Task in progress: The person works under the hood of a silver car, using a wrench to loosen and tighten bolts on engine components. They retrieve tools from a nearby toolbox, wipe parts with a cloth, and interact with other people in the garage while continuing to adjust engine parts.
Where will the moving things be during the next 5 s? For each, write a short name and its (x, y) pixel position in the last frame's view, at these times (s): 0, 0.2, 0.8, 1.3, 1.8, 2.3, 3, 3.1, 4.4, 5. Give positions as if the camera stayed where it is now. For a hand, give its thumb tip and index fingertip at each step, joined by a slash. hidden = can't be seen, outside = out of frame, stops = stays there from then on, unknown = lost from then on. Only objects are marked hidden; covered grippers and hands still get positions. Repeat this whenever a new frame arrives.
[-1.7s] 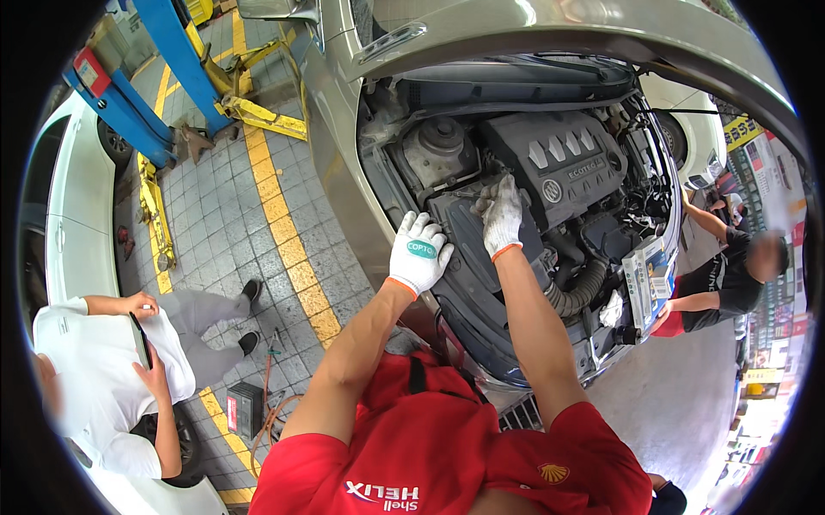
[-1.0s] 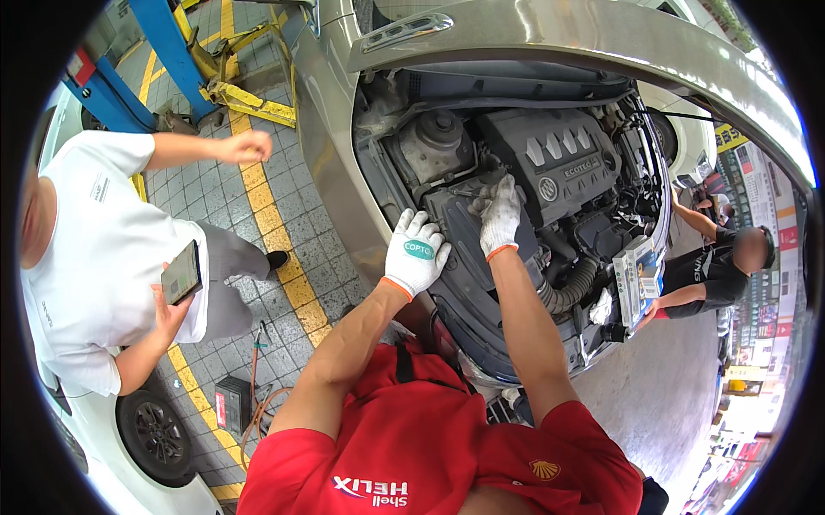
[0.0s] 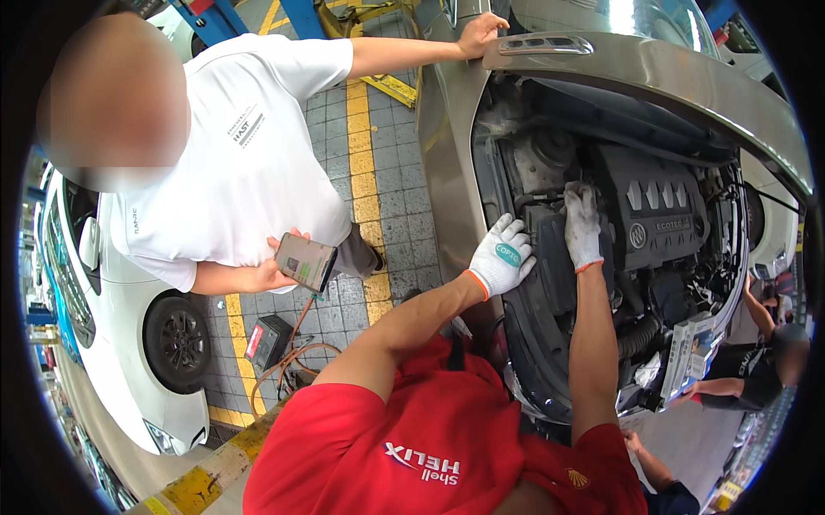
thin metal hex key wrench: (559, 196) (563, 193) (559, 198) hidden hidden hidden hidden hidden (608, 208) (599, 205)
left hand: (532, 261)/(526, 253) (528, 260)/(523, 251) (528, 259)/(525, 250) (525, 217)/(527, 202) (532, 195)/(526, 183) (536, 199)/(534, 190) (535, 203)/(530, 193) (537, 204)/(532, 194) (542, 209)/(536, 199) (543, 212)/(541, 202)
right hand: (567, 198)/(566, 184) (578, 199)/(576, 181) (584, 192)/(574, 193) (550, 203)/(557, 185) (556, 179)/(558, 168) (569, 186)/(561, 184) (559, 197)/(559, 192) (562, 201)/(560, 190) (633, 212)/(629, 203) (628, 206)/(624, 201)

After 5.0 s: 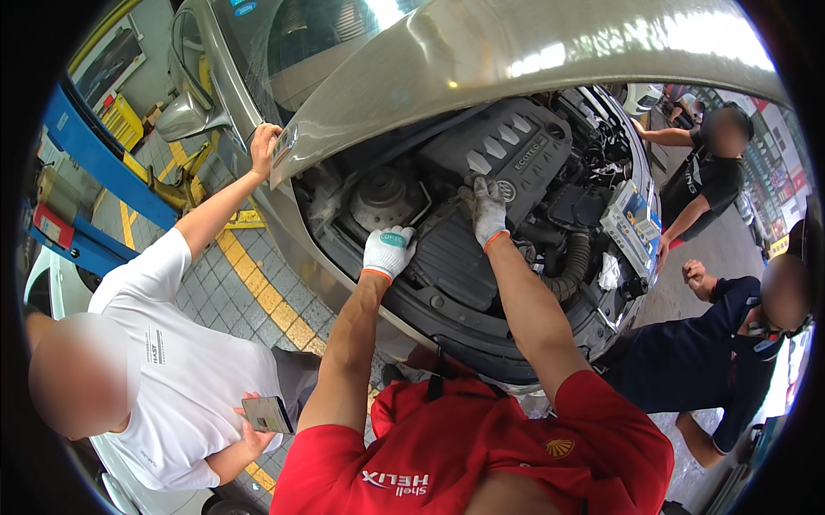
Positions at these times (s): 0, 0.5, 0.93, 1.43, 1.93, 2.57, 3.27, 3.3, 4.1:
thin metal hex key wrench: (456, 197) (459, 190) hidden hidden hidden hidden hidden hidden (445, 183)
left hand: (416, 241)/(409, 235) (412, 244)/(408, 235) (414, 235)/(413, 227) (401, 238)/(401, 231) (401, 237)/(402, 231) (402, 240)/(403, 231) (406, 219)/(402, 207) (407, 215)/(403, 200) (407, 205)/(407, 198)
right hand: (480, 178)/(474, 176) (480, 173)/(465, 181) (465, 168)/(465, 161) (445, 169)/(442, 168) (465, 164)/(447, 164) (447, 175)/(438, 163) (435, 184)/(428, 182) (435, 185)/(427, 180) (453, 177)/(447, 166)

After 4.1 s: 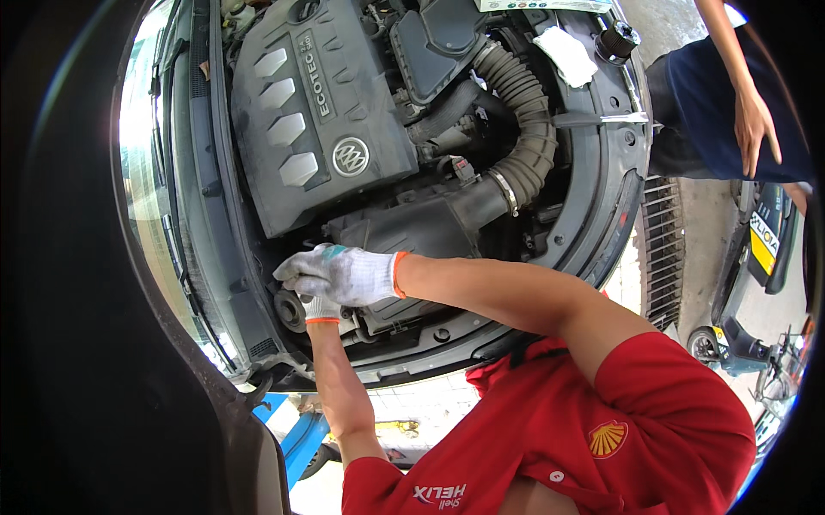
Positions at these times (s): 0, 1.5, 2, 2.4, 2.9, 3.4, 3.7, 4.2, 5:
thin metal hex key wrench: (302, 295) hidden hidden hidden hidden hidden hidden hidden (379, 189)
left hand: (327, 259)/(319, 254) (322, 243)/(314, 235) (336, 250)/(324, 246) (338, 245)/(327, 257) (336, 242)/(322, 241) (339, 253)/(324, 241) (336, 254)/(319, 248) (331, 247)/(320, 256) (331, 253)/(319, 241)
right hand: (296, 290)/(281, 271) (292, 269)/(292, 263) (290, 250)/(290, 248) (321, 223)/(315, 210) (331, 224)/(321, 205) (331, 207)/(334, 204) (337, 201)/(326, 194) (342, 195)/(330, 187) (400, 143)/(392, 158)

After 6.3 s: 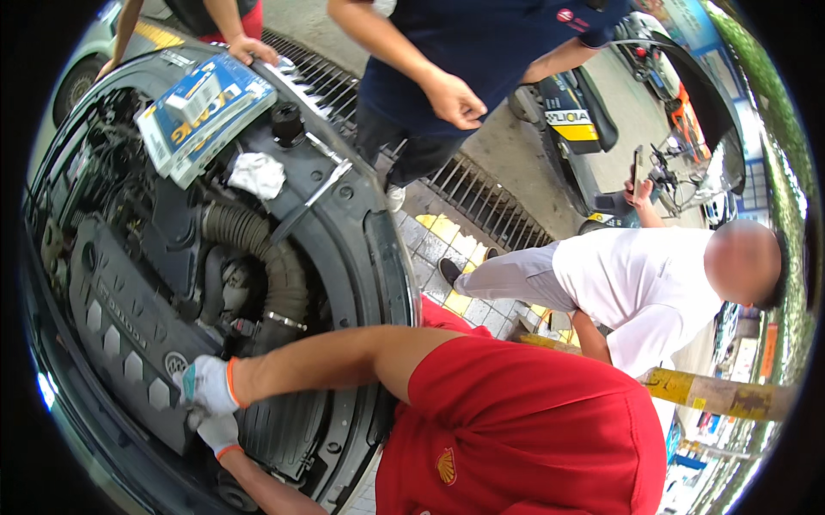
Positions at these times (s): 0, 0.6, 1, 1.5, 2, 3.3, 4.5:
left hand: (217, 402)/(210, 395) (200, 406)/(204, 400) (195, 406)/(203, 400) (212, 395)/(207, 392) (215, 395)/(215, 389) (198, 391)/(206, 382) (229, 394)/(227, 391)
right hand: (197, 414)/(192, 404) (201, 412)/(186, 413) (181, 390)/(199, 412) (199, 417)/(197, 407) (192, 404)/(203, 412) (192, 404)/(206, 413) (211, 420)/(208, 413)

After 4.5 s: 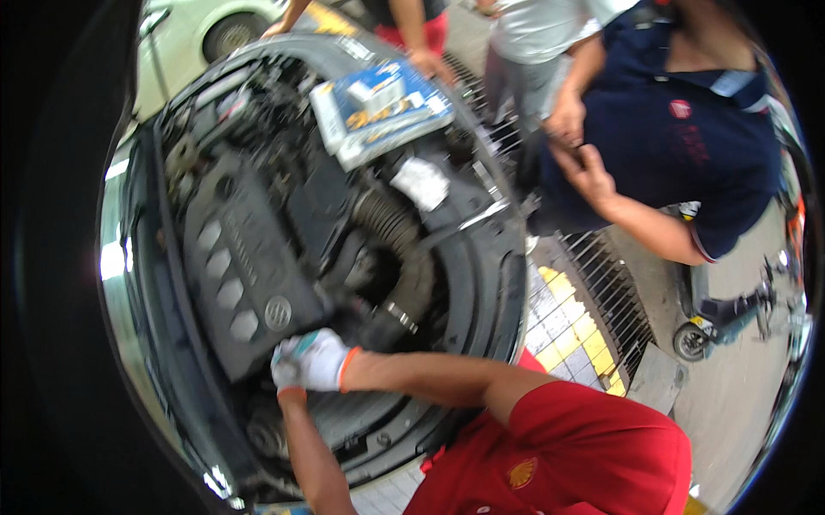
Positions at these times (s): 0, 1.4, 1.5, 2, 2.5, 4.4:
thin metal hex key wrench: hidden (284, 347) (284, 354) (322, 331) (364, 306) (351, 314)
left hand: (309, 351)/(308, 347) (275, 346)/(288, 339) (277, 347)/(288, 342) (310, 353)/(301, 339) (311, 341)/(297, 345) (362, 314)/(359, 313)
right hand: (290, 365)/(291, 358) (286, 362)/(280, 347) (286, 348)/(279, 351) (291, 353)/(277, 331) (364, 276)/(367, 304) (359, 310)/(365, 305)

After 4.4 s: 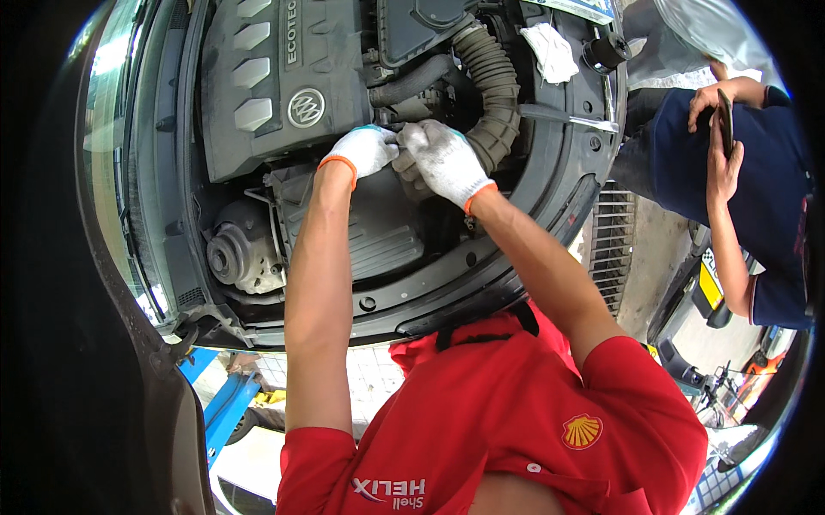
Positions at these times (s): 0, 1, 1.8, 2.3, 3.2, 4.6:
thin metal hex key wrench: (394, 143) (396, 132) hidden hidden (371, 139) hidden
left hand: (397, 149)/(392, 146) (385, 150)/(394, 147) (336, 123)/(350, 124) (373, 140)/(380, 136) (361, 142)/(368, 145) (337, 151)/(345, 141)
right hand: (408, 141)/(415, 139) (406, 158)/(393, 136) (354, 157)/(366, 145) (375, 107)/(375, 138) (381, 134)/(366, 154) (381, 141)/(367, 157)

